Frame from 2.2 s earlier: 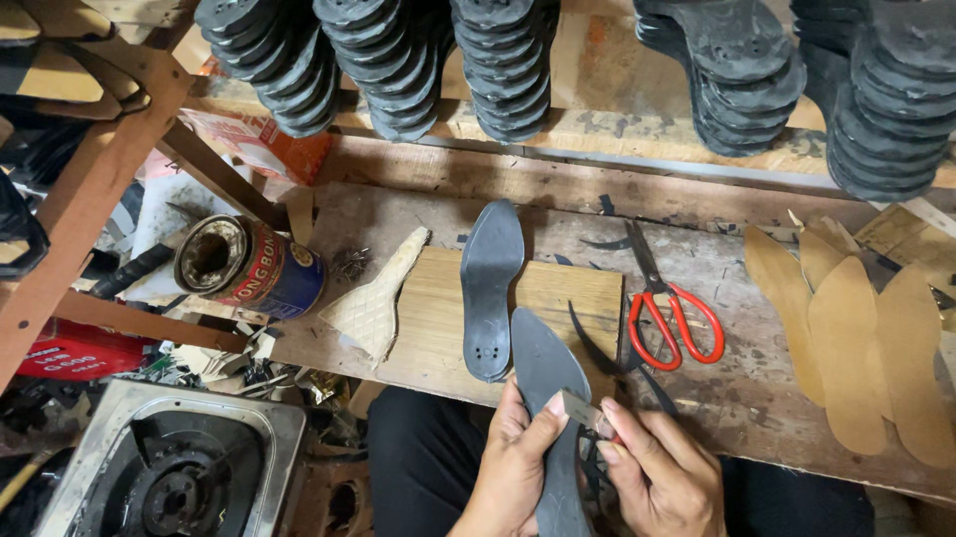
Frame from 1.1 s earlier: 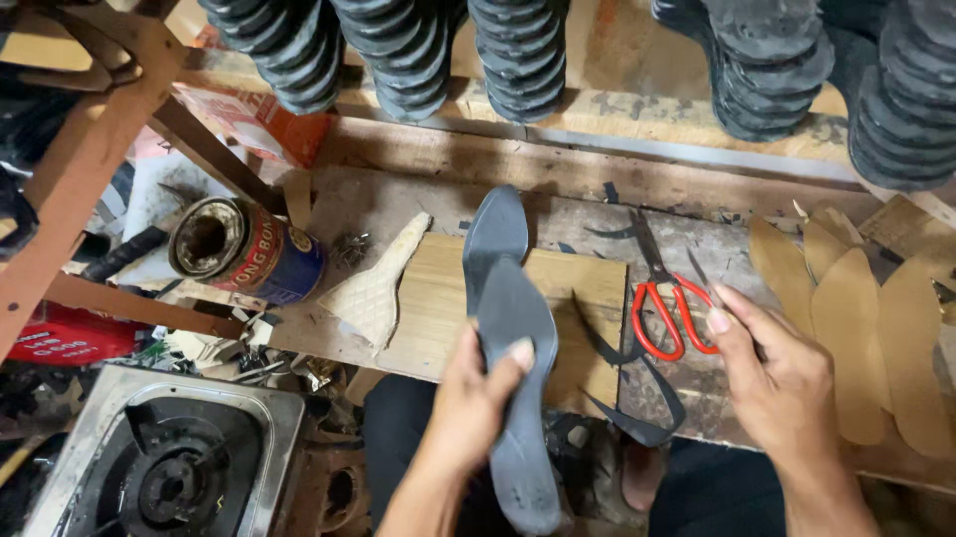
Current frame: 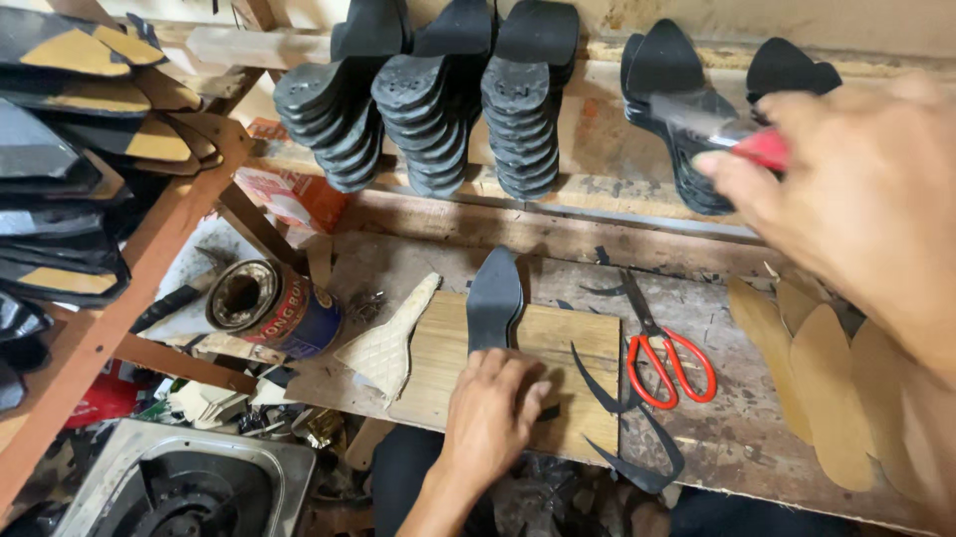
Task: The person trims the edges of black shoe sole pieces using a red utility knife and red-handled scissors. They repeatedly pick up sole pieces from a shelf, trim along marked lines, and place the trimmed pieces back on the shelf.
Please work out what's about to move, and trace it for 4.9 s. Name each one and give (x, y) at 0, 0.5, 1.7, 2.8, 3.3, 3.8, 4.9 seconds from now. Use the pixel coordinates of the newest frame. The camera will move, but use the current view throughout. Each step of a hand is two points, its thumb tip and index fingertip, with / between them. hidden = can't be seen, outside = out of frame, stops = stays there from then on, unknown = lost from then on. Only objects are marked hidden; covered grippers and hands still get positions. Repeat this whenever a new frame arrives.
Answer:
red utility knife: (759, 146) (774, 132) (671, 526) (620, 462) (616, 454) (656, 414) (596, 443)
black pointed sole piece: (672, 90) (674, 87) (553, 433) (586, 458) (576, 456) (570, 465) (552, 462)
left hand: (543, 387)/(537, 364) (578, 424)/(572, 394) (542, 402)/(538, 376) (583, 436)/(573, 406) (574, 436)/(562, 401) (577, 454)/(572, 421) (553, 452)/(552, 419)
right hand: (714, 175)/(777, 120) (677, 153)/(739, 127) (641, 517)/(642, 479) (629, 474)/(632, 440) (622, 468)/(625, 433) (670, 426)/(666, 395) (606, 456)/(604, 421)

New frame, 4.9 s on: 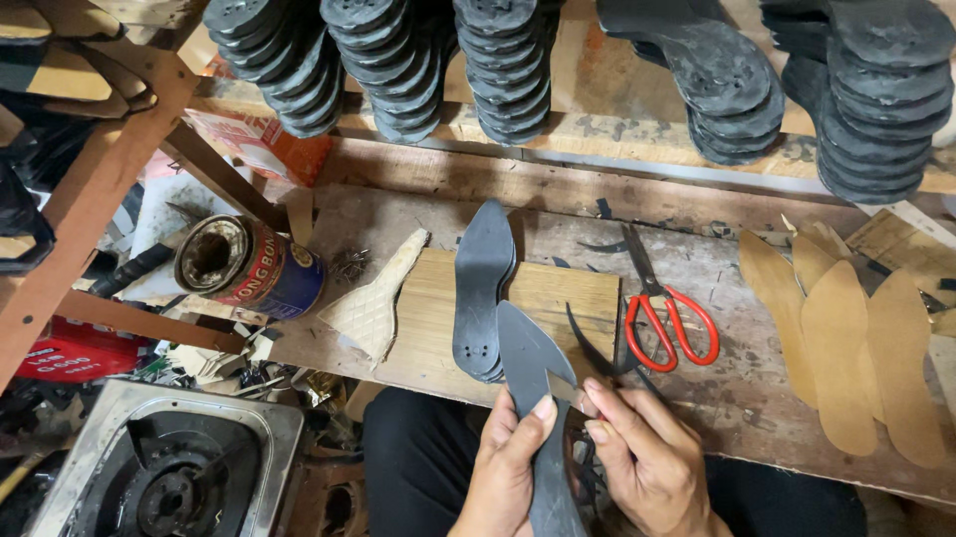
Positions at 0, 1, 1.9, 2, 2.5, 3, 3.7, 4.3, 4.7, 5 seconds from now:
red utility knife: (589, 406) (651, 319) (642, 314) (642, 315) (638, 316) (634, 317) (620, 315) (621, 317) stops
black pointed sole piece: (544, 422) (480, 278) (474, 279) (475, 278) (488, 265) (582, 217) (614, 9) (656, 13) outside (548, 236)
small stack of black soles: (484, 294) (484, 294) (477, 296) (478, 295) (494, 272) (597, 235) (631, 39) (673, 38) hidden hidden
stack of black pointed soles: (714, 82) (714, 82) (714, 82) (714, 82) (714, 82) (714, 82) (714, 82) (718, 79) (704, 51) (575, 241)
left hand: (544, 412)/(546, 379) (486, 273)/(446, 243) (491, 276)/(444, 262) (497, 283)/(454, 265) (490, 295)/(454, 270) (574, 259)/(542, 187) outside/(620, 23) (674, 0)/(655, 24) (667, 10)/outside (548, 292)/(461, 152)
right hand: (598, 418)/(597, 383) (655, 333)/(664, 304) (642, 330)/(653, 299) (641, 330)/(652, 299) (639, 332)/(651, 299) (634, 331)/(648, 298) (623, 335)/(639, 306) (622, 333)/(639, 299) stops

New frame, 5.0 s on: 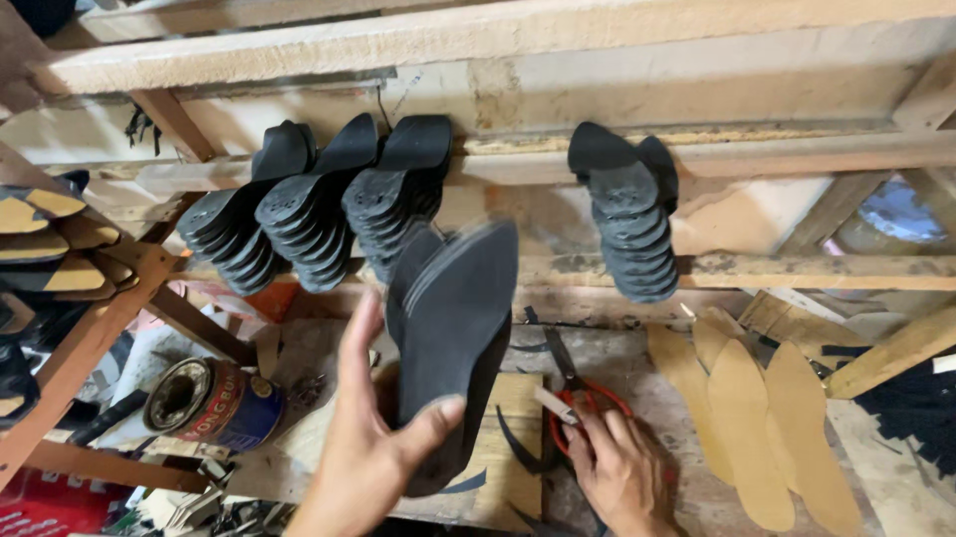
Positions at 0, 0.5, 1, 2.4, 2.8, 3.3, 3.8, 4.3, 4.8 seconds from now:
red utility knife: (569, 416) (583, 426) (526, 385) (559, 389) stops
stack of black pointed soles: (448, 355) (481, 410) (478, 411) (558, 195) (569, 203) (559, 200) stops
stack of black marked soles: (396, 194) (396, 194) (396, 194) (396, 194) (396, 194) (396, 194) (415, 204) (413, 207) (412, 260)
left hand: (457, 398)/(374, 292) (479, 485)/(435, 383) (481, 475)/(429, 409) (579, 158)/(584, 186) (581, 145)/(548, 168) (511, 129)/(490, 120) (412, 159)/(388, 174) (422, 168)/(428, 186) (416, 313)/(383, 249)
right hand: (572, 429)/(580, 395) (567, 416)/(590, 374) (515, 380)/(511, 355) (557, 391)/(561, 363) stops

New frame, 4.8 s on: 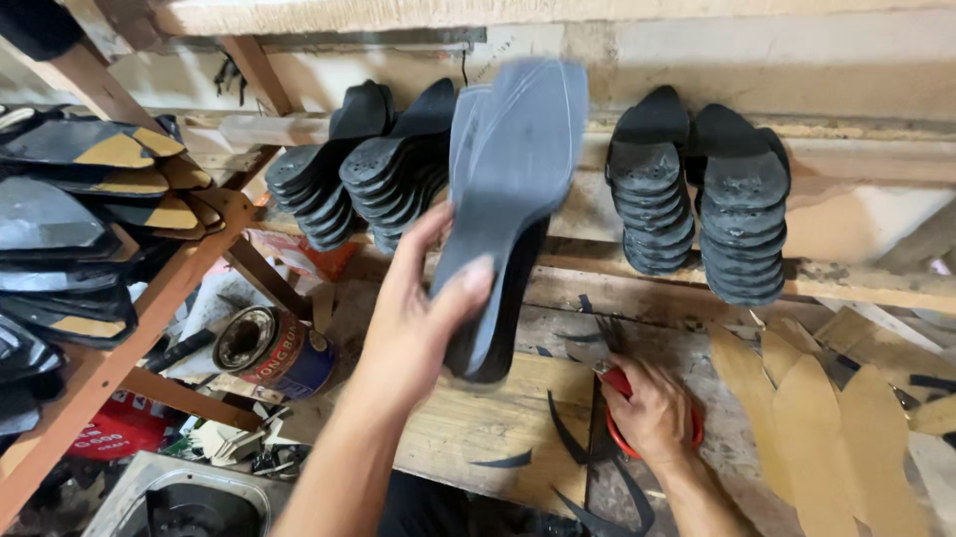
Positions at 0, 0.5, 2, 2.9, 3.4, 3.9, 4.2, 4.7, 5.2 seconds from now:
red utility knife: (615, 380) (626, 373) (751, 469) (751, 469) (751, 469) (718, 423) (737, 421) (613, 510) (595, 509)
stack of black marked soles: (505, 231) (520, 386) (506, 369) stops
black sole piece with marked lines: (511, 209) (527, 379) (478, 426) (510, 419) (528, 430) (538, 451) (554, 463) (561, 487) (551, 486)
left hand: (487, 286)/(456, 219) (520, 418)/(499, 378) (475, 424)/(463, 383) (502, 407)/(499, 390) (521, 405)/(524, 380) (534, 425)/(536, 396) (549, 434)/(545, 404) (555, 445)/(552, 429) (553, 452)/(543, 423)
right hand: (607, 383)/(615, 356) (617, 376)/(630, 353) (644, 429)/(656, 403) (672, 522)/(669, 487) (652, 420)/(662, 391) (715, 427)/(734, 404) (742, 443)/(752, 410) (630, 536)/(630, 493) outside/(607, 492)

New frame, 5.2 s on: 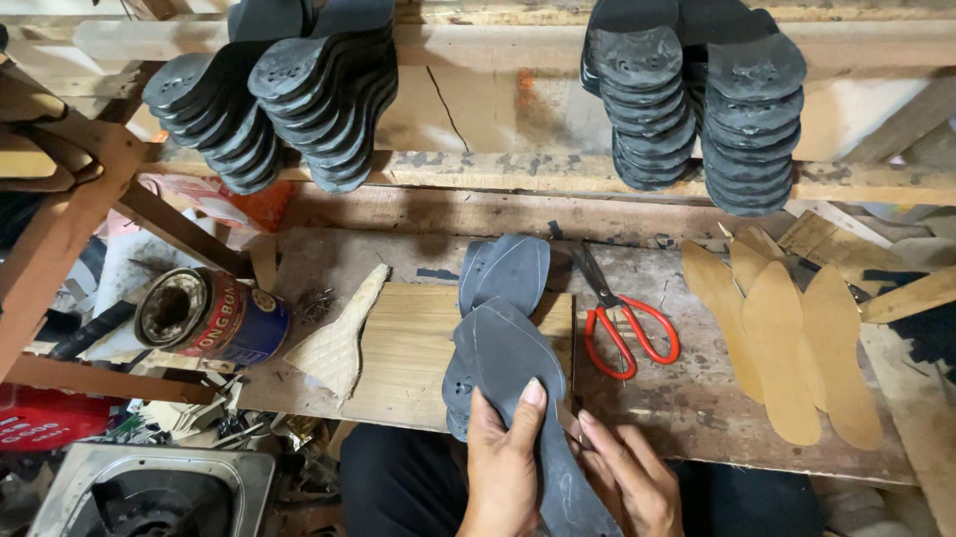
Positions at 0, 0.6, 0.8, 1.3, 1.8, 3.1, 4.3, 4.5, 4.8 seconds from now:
red utility knife: (583, 437) (588, 435) (586, 437) (582, 436) (578, 437) (619, 340) (762, 343) stops
black sole piece with marked lines: (535, 418) (540, 427) (538, 429) (534, 436) (532, 439) (589, 467) (493, 410) stops
left hand: (535, 386)/(521, 358) (543, 400)/(529, 371) (545, 406)/(531, 377) (546, 424)/(529, 381) (541, 432)/(525, 388) (543, 453)/(537, 400) (482, 365)/(493, 355) (484, 357)/(495, 351) (490, 360)/(502, 360)
right hand: (585, 456)/(588, 415) (595, 443)/(594, 409) (594, 442)/(594, 409) (595, 447)/(593, 410) (591, 445)/(590, 408) (626, 356)/(624, 332) (615, 349)/(636, 302) (642, 330)/(644, 298) (651, 348)/(642, 316)

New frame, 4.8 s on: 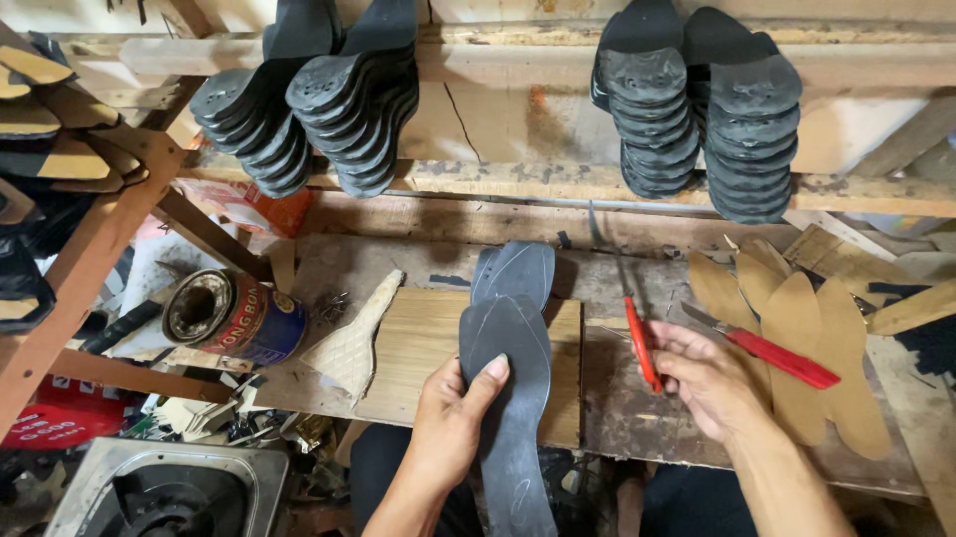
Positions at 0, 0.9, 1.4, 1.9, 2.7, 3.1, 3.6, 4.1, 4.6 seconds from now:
red-handled scissors: (633, 313) (616, 535) (613, 461) (595, 436) (591, 446) (597, 451) (588, 458) (588, 461) (594, 471)
black sole piece with marked lines: (509, 413) (489, 485) (529, 428) (534, 413) (534, 418) (536, 420) (523, 428) (520, 432) (514, 439)
left hand: (500, 364)/(512, 365) (480, 474)/(497, 458) (514, 381)/(520, 359) (519, 355)/(525, 341) (516, 362)/(521, 345) (517, 368)/(523, 348) (507, 361)/(503, 337) (509, 365)/(507, 342) (512, 375)/(511, 346)
right hand: (658, 358)/(649, 327) (671, 528)/(670, 519) (608, 510)/(599, 489) (590, 476)/(582, 457) (603, 476)/(585, 458) (599, 482)/(595, 461) (596, 495)/(598, 487) (580, 496)/(590, 486) (583, 507)/(596, 504)

